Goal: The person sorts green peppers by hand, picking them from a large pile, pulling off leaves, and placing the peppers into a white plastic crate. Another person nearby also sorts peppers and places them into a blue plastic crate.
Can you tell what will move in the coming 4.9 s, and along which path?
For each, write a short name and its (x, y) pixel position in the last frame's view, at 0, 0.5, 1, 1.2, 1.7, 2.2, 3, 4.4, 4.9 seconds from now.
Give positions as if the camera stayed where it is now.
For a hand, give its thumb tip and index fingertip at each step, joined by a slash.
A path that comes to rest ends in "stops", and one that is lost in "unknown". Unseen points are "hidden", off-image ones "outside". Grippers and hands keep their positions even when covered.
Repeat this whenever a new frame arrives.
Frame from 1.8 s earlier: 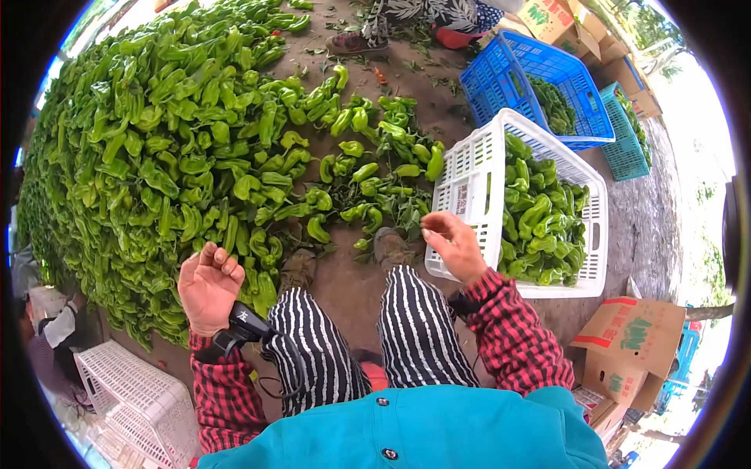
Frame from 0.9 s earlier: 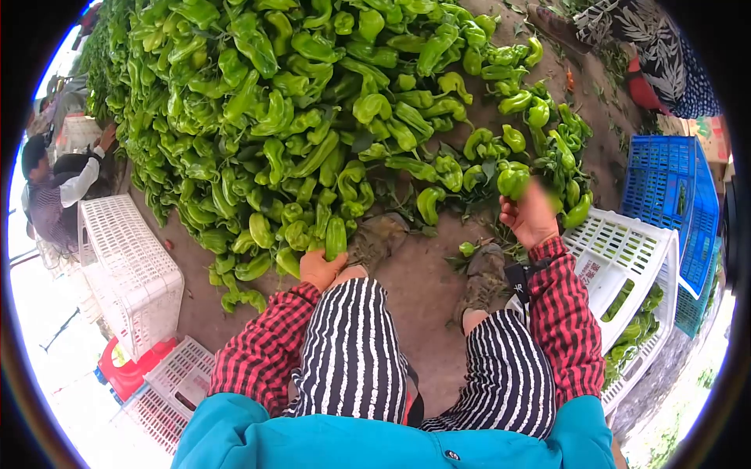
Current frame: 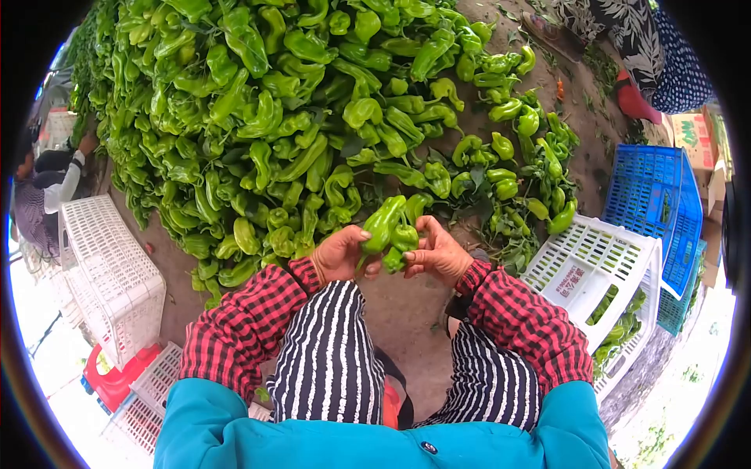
bunch of green peppers: (393, 232) (430, 242) (441, 265) (437, 268) (441, 243) (478, 245) (652, 369) hidden hidden
long green pepper: hidden hidden hidden hidden hidden hidden (382, 216) (465, 254) (497, 274)
bunch of green peppers: hidden hidden hidden hidden hidden hidden hidden (366, 194) (475, 250)
left hand: (368, 232)/(391, 237) (356, 203)/(350, 201) (315, 186)/(308, 162) (324, 196)/(322, 173) (356, 209)/(349, 200) (323, 179)/(307, 171) (351, 214)/(379, 213) (358, 190)/(369, 179) (418, 225)/(413, 219)
right hand: (410, 251)/(408, 223) (440, 232)/(427, 208) (450, 251)/(422, 232) (446, 258)/(420, 239) (463, 239)/(441, 221) (506, 240)/(487, 222) (655, 385)/(672, 351) (469, 246)/(441, 216) (507, 266)/(490, 240)

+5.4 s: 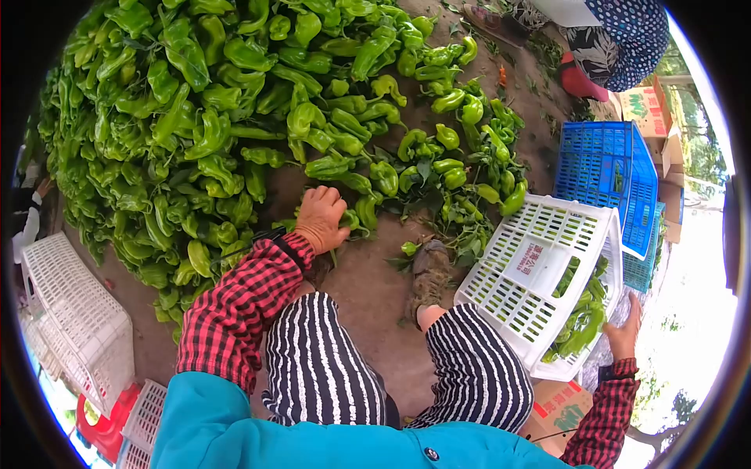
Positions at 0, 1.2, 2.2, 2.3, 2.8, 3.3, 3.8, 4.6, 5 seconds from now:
bunch of green peppers: hidden (455, 232) (448, 232) (448, 230) (428, 217) (444, 225) (436, 215) (605, 299) hidden
left hand: (339, 226)/(342, 209) (352, 187)/(361, 167) (356, 204)/(344, 195) (359, 208)/(343, 198) (368, 219)/(378, 221) (335, 144)/(329, 152) (386, 206)/(407, 211) (510, 284)/(511, 283) (392, 254)/(392, 238)
right hand: (607, 323)/(624, 294) (460, 224)/(445, 207) (452, 241)/(433, 227) (456, 240)/(435, 227) (431, 229)/(416, 201) (455, 229)/(434, 209) (449, 235)/(428, 193) (598, 344)/(606, 274) (595, 326)/(609, 307)

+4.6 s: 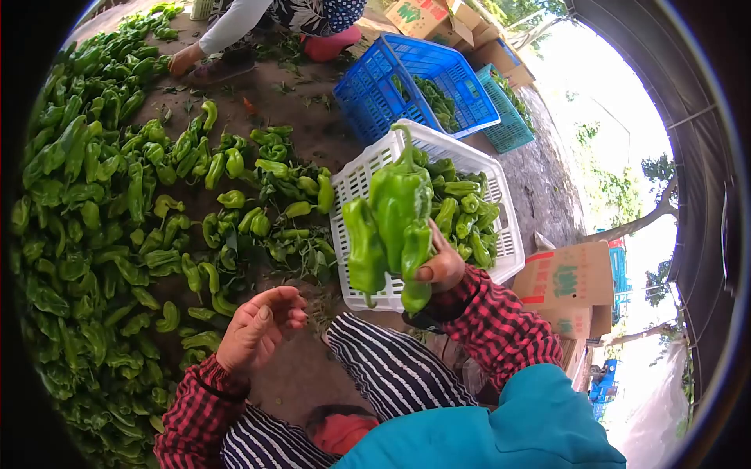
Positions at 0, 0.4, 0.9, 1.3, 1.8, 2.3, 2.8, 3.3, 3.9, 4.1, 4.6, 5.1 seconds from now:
bunch of green peppers: hidden hidden hidden (192, 311) (244, 298) (251, 288) (244, 305) (234, 308) (234, 293) (242, 276) hidden hidden
left hand: (268, 309)/(298, 293) (248, 327)/(243, 315) (173, 302)/(170, 299) (208, 325)/(209, 311) (231, 329)/(228, 304) (143, 279)/(138, 260) (148, 311)/(136, 292) (194, 312)/(181, 293) (171, 288)/(159, 280) (158, 291)/(143, 282) (117, 293)/(104, 284) (212, 322)/(193, 301)
right hand: (418, 277)/(386, 202) (460, 233)/(461, 204) (251, 309)/(246, 297) (204, 311)/(203, 301) (227, 291)/(224, 281) (237, 282)/(227, 268) (235, 304)/(226, 295) (230, 316)/(215, 297) (243, 294)/(227, 289) (260, 284)/(238, 268) (493, 224)/(490, 191) (195, 321)/(204, 272)

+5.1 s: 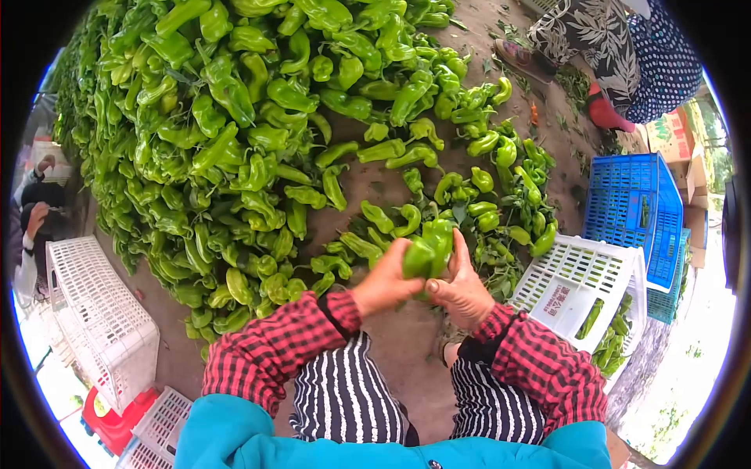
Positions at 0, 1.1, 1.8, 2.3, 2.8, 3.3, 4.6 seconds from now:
bunch of green peppers: (428, 252) (489, 270) (476, 274) (489, 294) (632, 368) hidden hidden
bunch of green peppers: hidden hidden (410, 240) (437, 273) (447, 268) (466, 261) (492, 304)
left hand: (427, 279)/(423, 245) (357, 130)/(358, 127) (409, 236)/(423, 226) (443, 271)/(452, 270) (432, 266)/(444, 255) (454, 281)/(461, 272) (412, 222)/(404, 201)
right hand: (436, 276)/(453, 232) (506, 272)/(478, 252) (489, 278)/(460, 253) (513, 309)/(482, 281) (626, 379)/(639, 357) (530, 294)/(525, 274) (496, 299)/(473, 279)

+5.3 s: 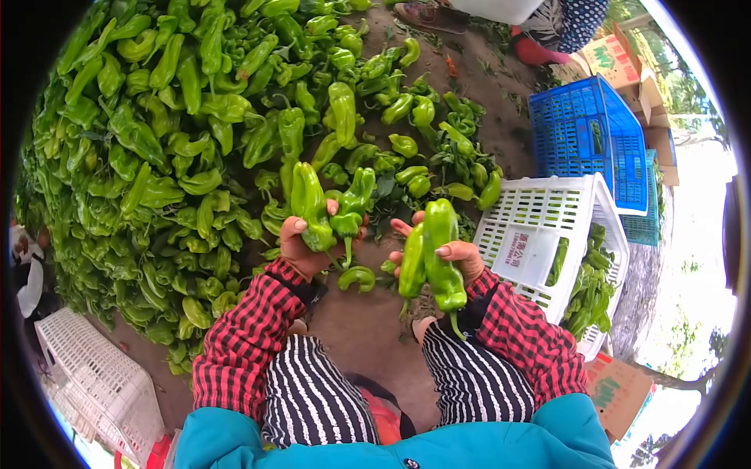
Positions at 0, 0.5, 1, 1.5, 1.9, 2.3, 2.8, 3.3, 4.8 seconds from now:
bunch of green peppers: (432, 258) (529, 270) (630, 268) hidden hidden hidden hidden hidden hidden
long green pepper: (311, 206) (381, 257) (386, 267) (439, 269) (455, 253) (457, 252) (472, 257) (465, 259) (496, 283)
pale green pepper: (343, 113) (343, 113) (343, 113) (343, 113) (341, 106) (364, 191) (437, 271) (433, 282) (460, 305)
left hand: (305, 223)/(335, 211) (369, 284)/(395, 271) (382, 297)/(401, 278) (424, 312)/(436, 266) (361, 134)/(333, 121) (373, 228)/(362, 217) (375, 199)/(373, 183) (310, 179)/(304, 161) (406, 285)/(416, 246)
right hand: (442, 253)/(414, 217) (528, 305)/(511, 229) (625, 288)/(631, 260) (438, 263)/(440, 234) (464, 230)/(452, 234) (461, 237)/(448, 237) (477, 234)/(456, 222) (469, 239)/(435, 226) (495, 272)/(467, 235)

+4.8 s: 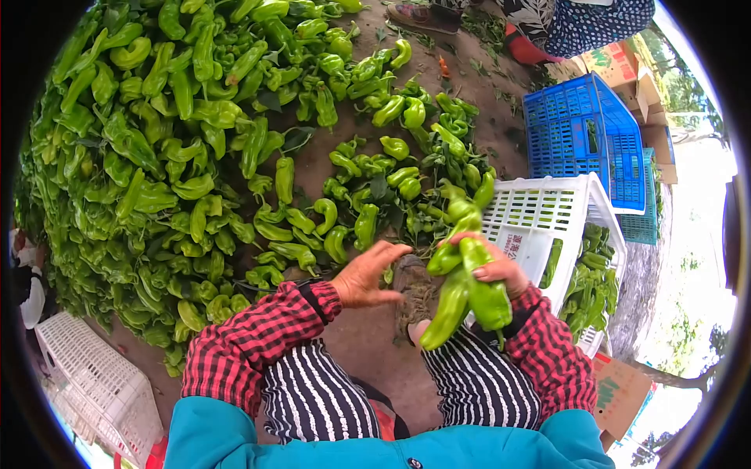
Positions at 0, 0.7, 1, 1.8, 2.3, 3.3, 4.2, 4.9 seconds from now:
long green pepper: (485, 287) (619, 318) hidden hidden hidden hidden hidden hidden
bunch of green peppers: (366, 225) (371, 242) (373, 274) (409, 289) (439, 274) (430, 278) (423, 286) (421, 287)
left hand: (395, 289)/(405, 249) (359, 254)/(355, 232) (360, 287)/(375, 266) (305, 200)/(299, 186) (355, 180)/(365, 157) (325, 233)/(304, 209) (348, 241)/(344, 223) (348, 246)/(343, 242)
right hand: (483, 276)/(455, 239) (618, 322)/(628, 298) (608, 275)/(618, 251) (411, 268)/(409, 246) (435, 250)/(424, 246) (435, 256)/(423, 245) (423, 272)/(404, 257) (423, 271)/(400, 254)

